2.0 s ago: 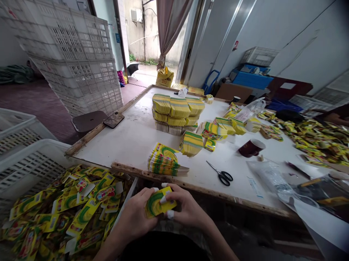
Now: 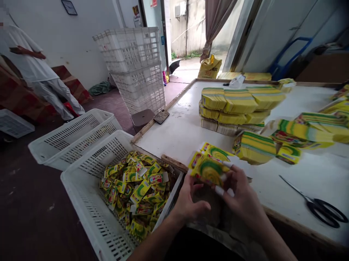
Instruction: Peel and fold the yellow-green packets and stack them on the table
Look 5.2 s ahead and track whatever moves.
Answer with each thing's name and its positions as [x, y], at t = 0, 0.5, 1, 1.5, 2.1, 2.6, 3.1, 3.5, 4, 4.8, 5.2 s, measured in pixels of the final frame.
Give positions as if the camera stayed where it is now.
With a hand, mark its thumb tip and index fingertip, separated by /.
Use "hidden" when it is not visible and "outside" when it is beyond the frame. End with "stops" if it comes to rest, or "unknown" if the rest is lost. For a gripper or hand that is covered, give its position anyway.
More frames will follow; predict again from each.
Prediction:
yellow-green carton packet: [208, 170] [204, 189] [215, 208] [222, 211] [214, 206] [213, 203] [158, 178] stops
yellow-green carton packet: hidden hidden hidden hidden hidden hidden [218, 156] [197, 180] [202, 188] [219, 216] [210, 207]
right hand: [216, 184]/[223, 164] [206, 205]/[205, 190] [223, 208]/[210, 205] [222, 200]/[209, 187] [216, 210]/[206, 190] [212, 216]/[207, 202] [230, 169]/[226, 155] [210, 197]/[211, 172] [218, 200]/[212, 195] [215, 204]/[207, 184] [210, 214]/[207, 187]

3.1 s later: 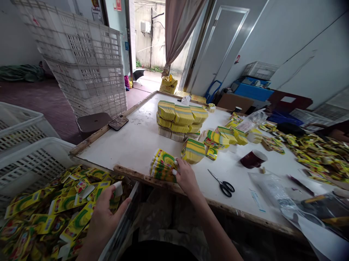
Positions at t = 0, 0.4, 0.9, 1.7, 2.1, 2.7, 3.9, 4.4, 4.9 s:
yellow-green carton packet: [168, 160] [149, 186] [153, 193] [166, 215] [159, 209] [159, 206] hidden hidden hidden
yellow-green carton packet: hidden hidden hidden hidden hidden hidden [152, 194] [160, 200] [167, 207]
left hand: [128, 196]/[118, 184] [141, 190]/[149, 179] [144, 191]/[146, 188] [167, 227]/[164, 195] [161, 219]/[161, 195] [160, 217]/[159, 197] [144, 194]/[146, 187] [164, 219]/[163, 192] [168, 218]/[164, 189]
right hand: [177, 170]/[175, 158] [159, 199]/[161, 175] [165, 200]/[160, 197] [162, 204]/[159, 187] [159, 216]/[157, 190] [166, 219]/[162, 209] [156, 204]/[156, 194] [164, 207]/[158, 194] [172, 196]/[168, 181]

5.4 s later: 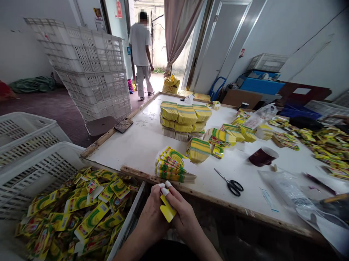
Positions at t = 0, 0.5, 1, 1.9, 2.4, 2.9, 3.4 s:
yellow-green carton packet: hidden hidden [175, 157] [153, 192] [164, 200] [173, 212] [167, 201]
left hand: [168, 210]/[167, 188] [167, 213]/[166, 192] [137, 194]/[126, 179] [139, 194]/[154, 182] [164, 220]/[159, 181] [170, 226]/[172, 196] [162, 217]/[161, 192]
right hand: [171, 205]/[164, 187] [171, 214]/[167, 206] [184, 169]/[182, 158] [157, 210]/[160, 193] [177, 201]/[169, 205] [169, 203]/[167, 186] [175, 203]/[167, 187]

